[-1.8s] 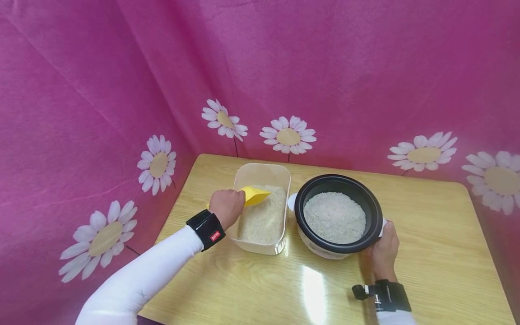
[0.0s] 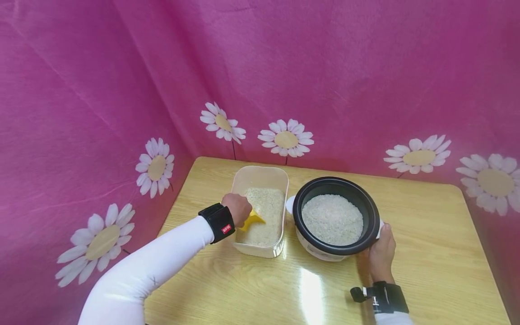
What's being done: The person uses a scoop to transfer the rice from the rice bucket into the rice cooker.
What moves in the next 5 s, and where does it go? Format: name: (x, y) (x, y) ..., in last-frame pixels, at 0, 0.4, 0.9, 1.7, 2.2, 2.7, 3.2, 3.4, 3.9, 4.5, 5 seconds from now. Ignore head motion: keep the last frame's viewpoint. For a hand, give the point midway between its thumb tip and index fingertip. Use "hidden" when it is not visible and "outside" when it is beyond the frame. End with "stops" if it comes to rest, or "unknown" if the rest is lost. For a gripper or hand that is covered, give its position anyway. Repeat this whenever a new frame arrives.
yellow plastic scoop: (251, 218) (256, 227) (258, 229) (261, 225) (260, 217) (258, 213) (254, 207) (250, 204) (245, 199) (248, 201) (251, 199)
left hand: (244, 215) (249, 224) (252, 226) (251, 221) (245, 215) (240, 213) (235, 211) (233, 210) (229, 208) (232, 210) (237, 210)

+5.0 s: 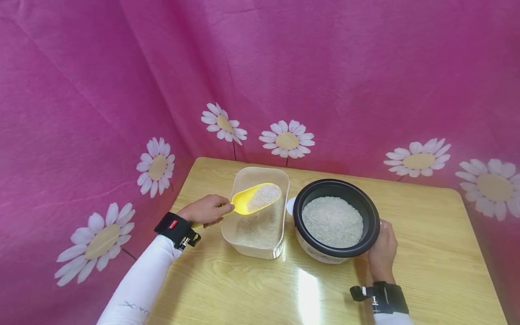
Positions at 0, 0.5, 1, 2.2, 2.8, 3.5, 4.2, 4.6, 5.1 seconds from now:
yellow plastic scoop: (252, 200) (262, 199) (282, 196) (314, 202) (323, 207) (322, 200) (316, 194) (278, 176) (224, 190)
left hand: (237, 210) (244, 209) (261, 205) (289, 207) (299, 209) (298, 203) (288, 204) (259, 198) (222, 214)

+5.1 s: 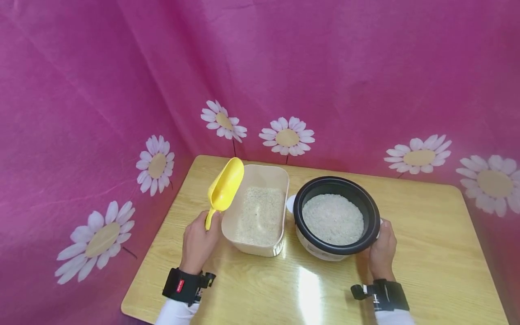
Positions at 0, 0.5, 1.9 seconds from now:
yellow plastic scoop: (224, 188) (200, 212) (201, 239)
left hand: (222, 212) (203, 237) (200, 260)

